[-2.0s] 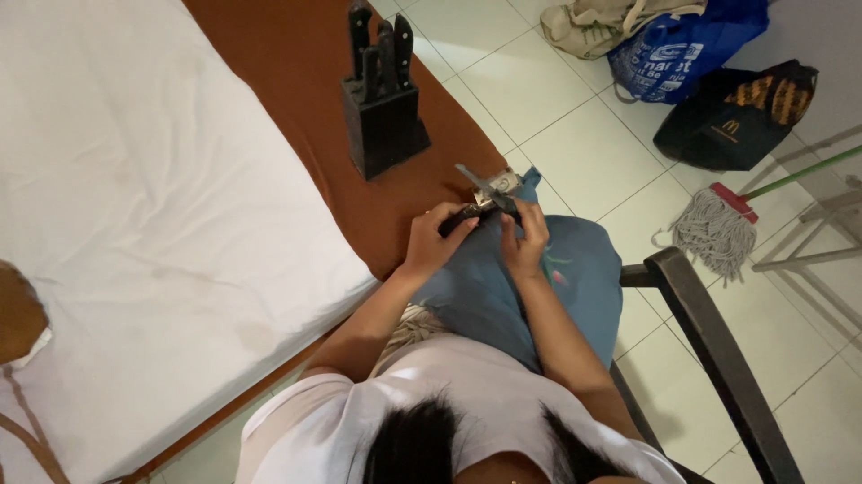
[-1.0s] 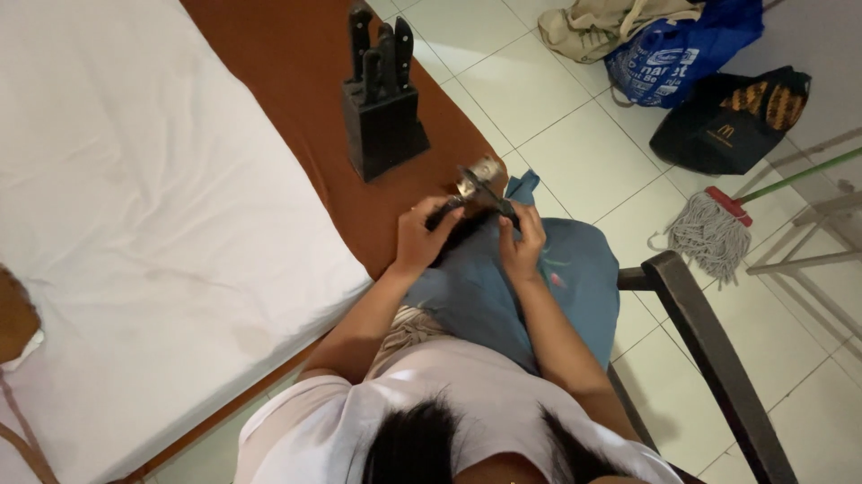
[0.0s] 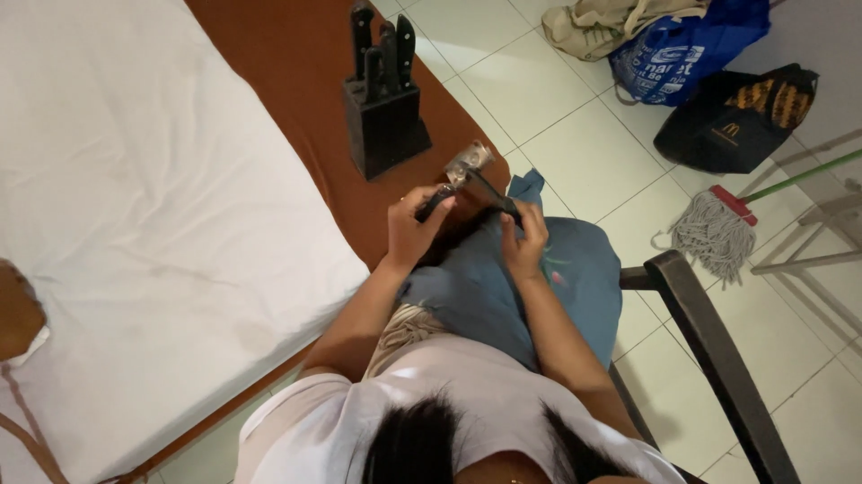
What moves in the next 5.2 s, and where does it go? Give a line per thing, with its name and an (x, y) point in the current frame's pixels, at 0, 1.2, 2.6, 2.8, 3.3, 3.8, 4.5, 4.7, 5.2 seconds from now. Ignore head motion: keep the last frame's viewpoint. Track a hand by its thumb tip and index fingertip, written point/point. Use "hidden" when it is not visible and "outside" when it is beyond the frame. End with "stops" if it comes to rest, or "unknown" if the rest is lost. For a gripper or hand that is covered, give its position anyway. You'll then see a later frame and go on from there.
metal knife sharpener with black handle: (453, 181) (471, 198) (458, 183) (458, 181) (473, 200) (468, 194) (452, 180) (467, 193) (454, 184)
left hand: (452, 198)/(446, 191) (471, 211)/(461, 202) (459, 199)/(452, 193) (459, 199)/(450, 193) (474, 212)/(464, 206) (469, 209)/(460, 201) (453, 195)/(446, 190) (468, 206)/(460, 199) (453, 197)/(449, 195)

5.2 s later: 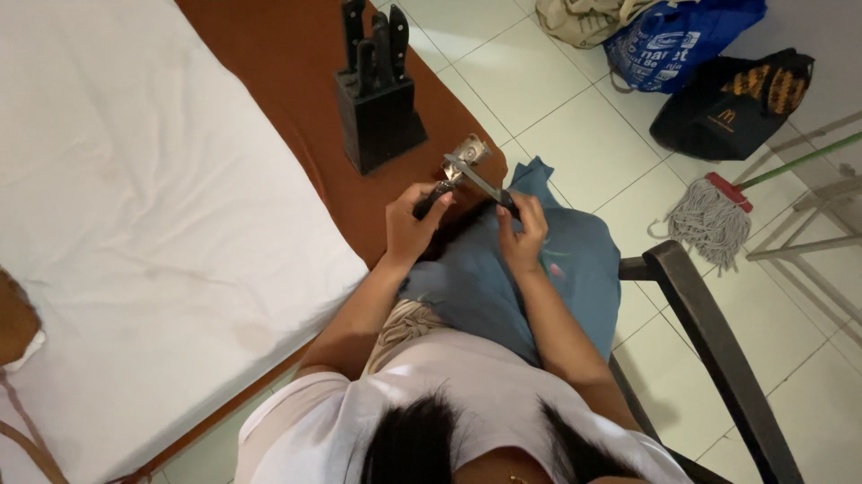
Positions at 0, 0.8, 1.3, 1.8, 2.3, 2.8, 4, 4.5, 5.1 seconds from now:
metal knife sharpener with black handle: (450, 177) (450, 174) (476, 198) (453, 176) (476, 198) (452, 179) (479, 198) (454, 176) (456, 180)
left hand: (449, 191)/(445, 189) (449, 187)/(445, 186) (475, 212)/(465, 205) (453, 192)/(446, 185) (474, 213)/(465, 205) (452, 197)/(443, 190) (475, 212)/(468, 204) (454, 192)/(447, 186) (459, 194)/(450, 188)

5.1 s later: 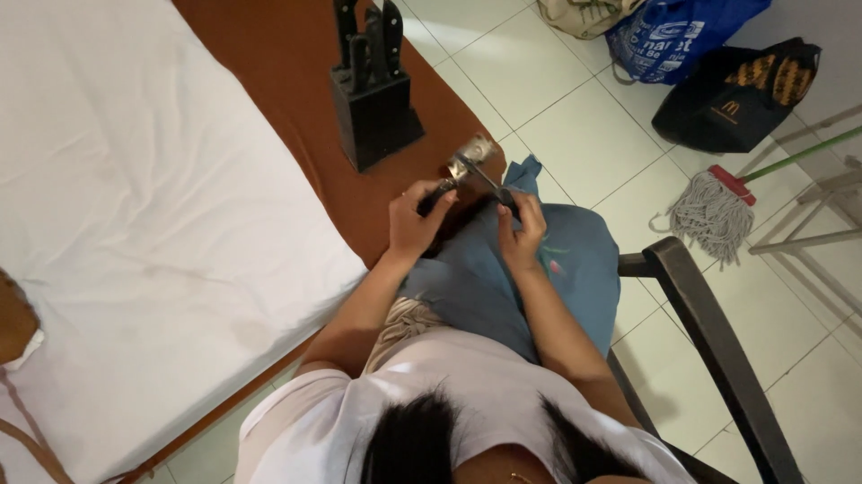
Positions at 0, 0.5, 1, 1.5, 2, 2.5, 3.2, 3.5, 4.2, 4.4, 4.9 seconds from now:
metal knife sharpener with black handle: (454, 176) (470, 189) (450, 172) (475, 193) (452, 172) (463, 186) (467, 190) (442, 178) (464, 193) (439, 173) (467, 198)
left hand: (457, 191)/(448, 184) (470, 206)/(463, 196) (448, 189)/(442, 182) (473, 209)/(463, 201) (452, 189)/(442, 183) (465, 202)/(456, 194) (466, 206)/(454, 199) (444, 191)/(435, 188) (462, 202)/(454, 199) (437, 188)/(432, 184) (462, 211)/(455, 207)

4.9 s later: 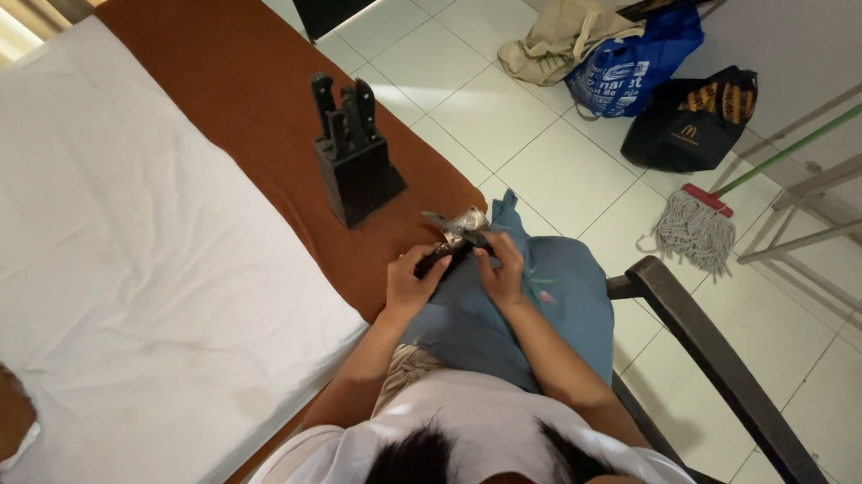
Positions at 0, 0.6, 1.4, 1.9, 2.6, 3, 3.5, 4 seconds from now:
metal knife sharpener with black handle: (450, 243) (419, 225) (429, 230) (452, 247) (446, 244) (444, 244) (429, 241) (437, 242)
left hand: (447, 256)/(440, 253) (420, 241)/(414, 235) (429, 245)/(422, 240) (451, 258)/(441, 255) (446, 259)/(436, 255) (441, 256)/(433, 253) (428, 254)/(425, 252) (435, 259)/(432, 251)

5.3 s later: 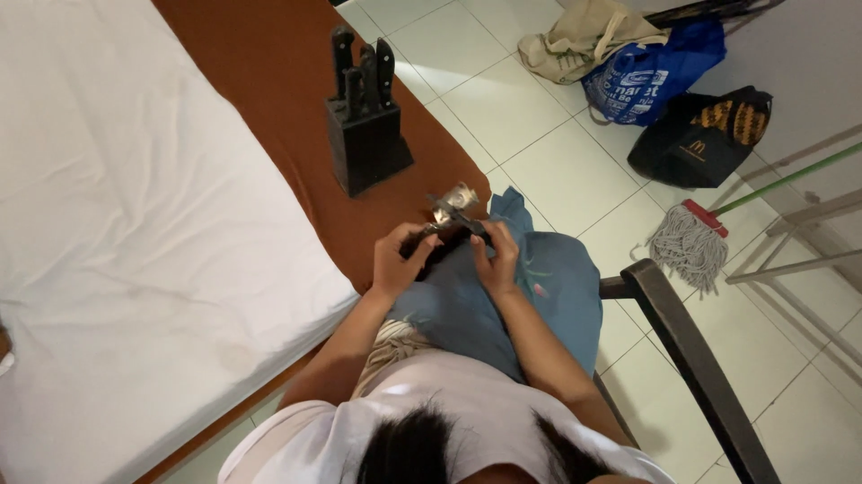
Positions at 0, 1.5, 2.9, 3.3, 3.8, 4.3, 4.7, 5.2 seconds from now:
metal knife sharpener with black handle: (438, 222) (417, 209) (449, 229) (419, 207) (449, 231) (414, 209) (450, 230) (422, 211)
left hand: (436, 235)/(432, 230) (413, 221)/(415, 219) (444, 237)/(442, 237) (414, 220)/(418, 215) (445, 239)/(442, 238) (410, 221)/(414, 220) (444, 240)/(441, 238) (415, 222)/(422, 220)

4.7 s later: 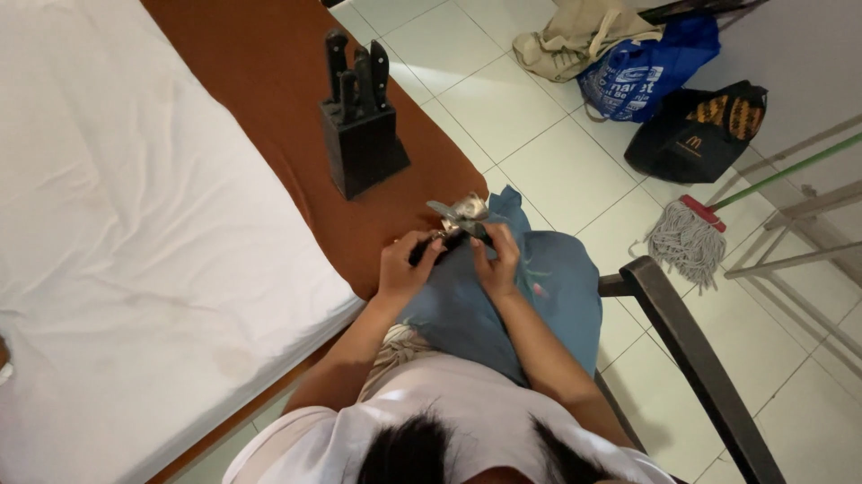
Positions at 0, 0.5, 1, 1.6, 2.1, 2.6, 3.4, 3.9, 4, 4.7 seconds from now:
metal knife sharpener with black handle: (447, 230) (419, 212) (451, 233) (416, 217) (439, 229) (437, 232) (418, 217) (433, 225) (421, 216) (439, 229)
left hand: (441, 240)/(438, 238) (412, 223)/(419, 221) (445, 242)/(444, 245) (411, 228)/(414, 230) (437, 238)/(428, 237) (436, 244)/(423, 243) (415, 229)/(413, 229) (432, 236)/(426, 237) (419, 229)/(415, 229) (439, 242)/(432, 239)

